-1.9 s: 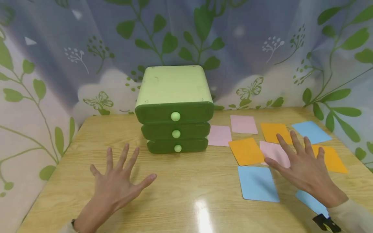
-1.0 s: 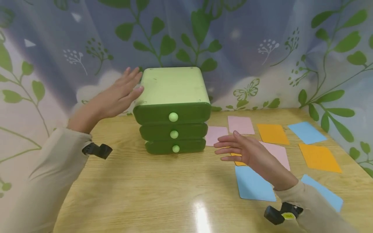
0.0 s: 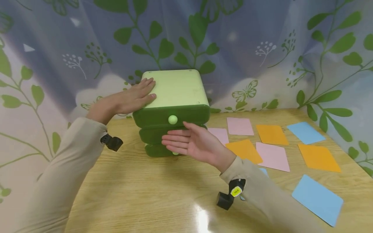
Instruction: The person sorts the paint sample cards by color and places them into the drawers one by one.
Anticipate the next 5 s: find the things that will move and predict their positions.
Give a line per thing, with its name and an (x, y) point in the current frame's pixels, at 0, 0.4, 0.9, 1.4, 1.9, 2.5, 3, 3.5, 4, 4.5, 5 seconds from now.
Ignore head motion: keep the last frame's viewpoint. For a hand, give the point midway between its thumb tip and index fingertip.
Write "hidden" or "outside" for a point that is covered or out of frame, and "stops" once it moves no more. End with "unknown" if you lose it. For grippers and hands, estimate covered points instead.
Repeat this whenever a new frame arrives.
dark green drawer with round knob: (172, 116) (172, 116) (172, 117) (171, 118) (171, 125) (170, 136) (171, 146) (170, 151) stops
right hand: (176, 126) (171, 121) (169, 118) (169, 121) (168, 130) (168, 145) (168, 156) (167, 161) (168, 164) (197, 173) (235, 153)

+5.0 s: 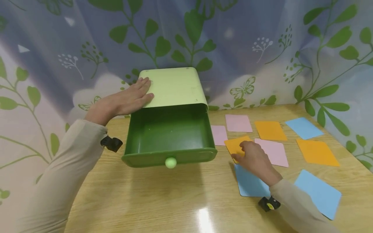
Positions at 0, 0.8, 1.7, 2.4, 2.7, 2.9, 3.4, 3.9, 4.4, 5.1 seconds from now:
orange paint sample card: (239, 147) (242, 149) (242, 149) (238, 125) (237, 123) (237, 121) (226, 125) (197, 129) (181, 133) (175, 139)
right hand: (234, 150) (248, 150) (249, 149) (250, 126) (251, 124) (251, 122) (242, 123) (215, 124) (197, 125) (234, 110)

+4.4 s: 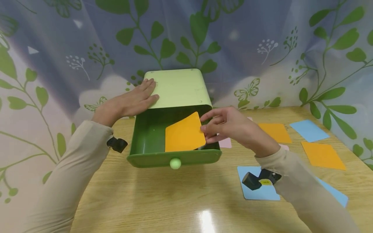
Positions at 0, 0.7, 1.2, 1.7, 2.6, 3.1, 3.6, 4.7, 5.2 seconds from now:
orange paint sample card: (185, 134) (178, 141) stops
orange paint sample card: (276, 133) (276, 133) (276, 133) (274, 133) (274, 136) (275, 134) (269, 130) (243, 114) (237, 116)
right hand: (201, 126) (239, 112) (267, 119) (276, 135) (275, 138) (282, 137) (274, 132) (257, 117) (253, 119)

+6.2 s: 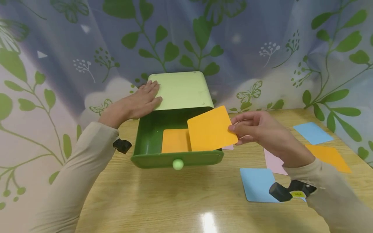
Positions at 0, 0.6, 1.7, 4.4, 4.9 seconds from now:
orange paint sample card: (212, 130) (192, 127) (182, 141) stops
orange paint sample card: (329, 159) (329, 159) (329, 159) hidden (300, 140)
right hand: (229, 127) (208, 124) (239, 123) unknown

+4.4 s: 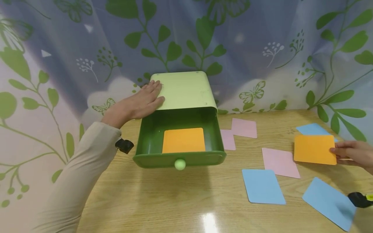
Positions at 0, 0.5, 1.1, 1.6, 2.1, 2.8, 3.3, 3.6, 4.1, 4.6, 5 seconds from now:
orange paint sample card: hidden (303, 141) (281, 129) (257, 122) (236, 120) (198, 133) (182, 141) stops

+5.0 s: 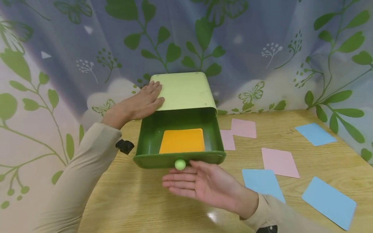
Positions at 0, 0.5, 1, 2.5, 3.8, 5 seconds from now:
dark green drawer with round knob: (180, 154) (179, 148) (181, 133) (180, 118) stops
dark green drawer with round knob: hidden hidden hidden (181, 135) (181, 136) (181, 152)
right hand: (179, 164) (177, 158) (179, 139) (181, 131) (181, 137) (181, 158)

